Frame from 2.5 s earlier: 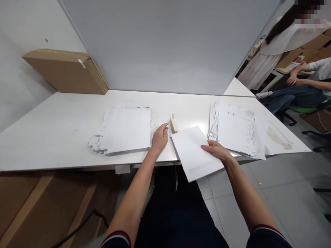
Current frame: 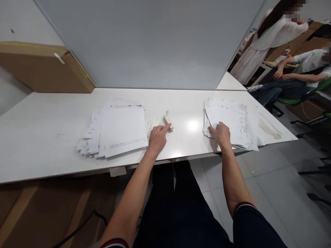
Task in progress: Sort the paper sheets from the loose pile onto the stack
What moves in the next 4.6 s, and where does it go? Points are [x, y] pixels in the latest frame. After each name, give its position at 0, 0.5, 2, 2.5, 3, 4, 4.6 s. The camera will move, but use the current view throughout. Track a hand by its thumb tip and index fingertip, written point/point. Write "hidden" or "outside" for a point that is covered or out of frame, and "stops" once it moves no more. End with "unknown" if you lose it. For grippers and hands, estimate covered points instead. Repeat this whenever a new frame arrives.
printed sheet with oval stamp: [227, 124] [214, 122] [172, 137] [173, 160] hidden hidden hidden
printed sheet with stamp and text columns: hidden hidden [212, 105] [170, 135] [173, 129] [177, 127] [180, 128]
left hand: [162, 133]/[170, 124] [164, 132]/[170, 123] [166, 134]/[167, 130] [159, 129]/[165, 128] [165, 130]/[166, 124] [163, 127]/[163, 125] [163, 134]/[154, 123]
right hand: [210, 127]/[217, 125] [221, 124]/[219, 126] [221, 121]/[217, 122] [190, 134]/[191, 141] [191, 128]/[189, 127] [190, 127]/[188, 122] [200, 123]/[195, 127]

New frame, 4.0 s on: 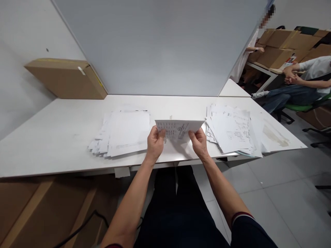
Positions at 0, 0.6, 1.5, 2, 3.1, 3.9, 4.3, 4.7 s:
printed sheet with stamp and text columns: [178, 130] [181, 131] [195, 150] [193, 147] [128, 127] [120, 129] stops
sheet with faint printed table: hidden hidden hidden hidden hidden [230, 128] [226, 127] [213, 119]
left hand: [166, 130]/[166, 127] [166, 137]/[158, 126] [165, 135]/[167, 128] [165, 138]/[173, 129] [169, 135]/[168, 126] [161, 131]/[159, 121] [170, 136]/[170, 127] [171, 135]/[171, 128]
right hand: [192, 131]/[190, 126] [200, 127]/[196, 130] [201, 148]/[198, 147] [200, 145]/[197, 144] [141, 123]/[144, 127] [214, 134]/[214, 133] [215, 132]/[220, 133] [220, 128]/[218, 130]

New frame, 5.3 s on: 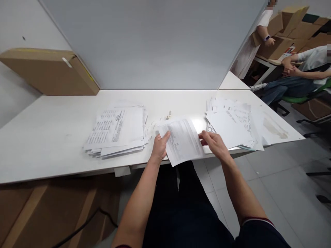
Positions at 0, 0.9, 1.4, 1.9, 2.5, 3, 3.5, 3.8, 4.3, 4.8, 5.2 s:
sheet with faint printed table: [182, 141] [181, 141] [181, 140] [180, 139] [183, 139] [185, 140] [185, 142] [213, 126] [201, 135] hidden hidden
blank white sheet: [228, 127] [225, 125] [222, 124] hidden hidden hidden [164, 124] [173, 130] [182, 136] [185, 122] [181, 123]
left hand: [171, 131]/[172, 128] [171, 131]/[172, 128] [173, 133]/[173, 131] [171, 131]/[170, 128] [164, 127]/[170, 126] [171, 131]/[172, 128] [167, 131]/[166, 132] [160, 129]/[159, 129] [166, 130]/[165, 130] [164, 126]/[163, 121] [163, 127]/[165, 129]
right hand: [204, 131]/[201, 136] [217, 127]/[216, 130] [219, 127]/[218, 128] [191, 130]/[194, 133] [194, 131]/[199, 137] [195, 130]/[198, 137] [194, 131]/[194, 135] [225, 121]/[225, 128] [199, 123]/[200, 132] [196, 124]/[194, 117] [190, 129]/[187, 122]

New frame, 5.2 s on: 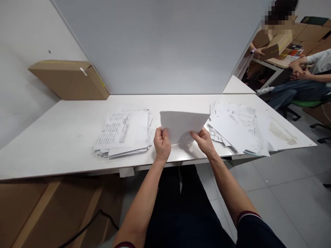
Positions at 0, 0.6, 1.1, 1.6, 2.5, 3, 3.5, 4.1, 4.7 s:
blank white sheet: [183, 127] [187, 136] [190, 136] [202, 148] [200, 143] [166, 139] [130, 134] stops
sheet with small printed form: hidden hidden hidden hidden hidden hidden [227, 132] [228, 131] [191, 137]
left hand: [167, 130]/[168, 132] [176, 140]/[172, 129] [170, 135]/[170, 134] [169, 133]/[172, 125] [169, 136]/[177, 128] unknown
right hand: [192, 132]/[189, 126] [202, 132]/[200, 135] [202, 131]/[202, 133] [206, 143]/[203, 143] [206, 138]/[204, 138] unknown

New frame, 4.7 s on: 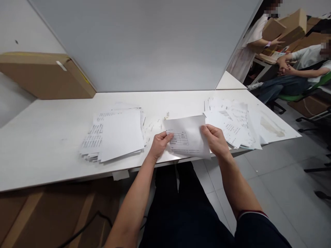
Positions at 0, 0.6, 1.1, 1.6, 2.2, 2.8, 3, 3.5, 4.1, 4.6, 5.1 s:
sheet with small printed form: [187, 136] [176, 131] [175, 131] [173, 128] [172, 128] [168, 135] [162, 142] [157, 137] hidden hidden hidden
blank white sheet: hidden [228, 129] [226, 126] [228, 129] [229, 113] [213, 118] [197, 128] [180, 133] [174, 134] [182, 122] [177, 125]
left hand: [172, 134]/[173, 130] [160, 128]/[160, 127] [161, 128]/[161, 127] [158, 127]/[159, 126] [158, 127]/[159, 126] [158, 127]/[159, 126] [159, 127]/[161, 125] [158, 127]/[161, 126] [158, 127]/[160, 126] [161, 129]/[162, 125] [165, 131]/[166, 132]
right hand: [206, 125]/[201, 132] [207, 123]/[210, 122] [212, 122]/[212, 125] [213, 126]/[210, 130] [236, 109]/[235, 108] [235, 85]/[231, 94] [207, 94]/[207, 100] [187, 106]/[187, 109] [183, 113]/[185, 112] [190, 124]/[189, 123] [186, 128]/[184, 124]

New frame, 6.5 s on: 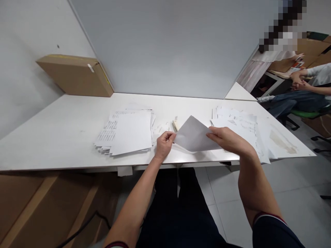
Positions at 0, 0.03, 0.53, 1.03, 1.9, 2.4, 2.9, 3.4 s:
blank white sheet: [194, 135] [195, 136] [204, 153] [202, 150] [206, 138] [137, 133] [134, 135] [134, 135]
left hand: [175, 135]/[175, 136] [175, 135]/[175, 136] [169, 133]/[170, 129] [172, 137]/[179, 129] [172, 138]/[180, 130] unknown
right hand: [208, 135]/[214, 140] [210, 136]/[215, 141] [207, 144]/[205, 146] [206, 142]/[203, 144] [214, 134]/[211, 135] [148, 122]/[148, 126] [169, 132]/[166, 125] [224, 137]/[228, 132]

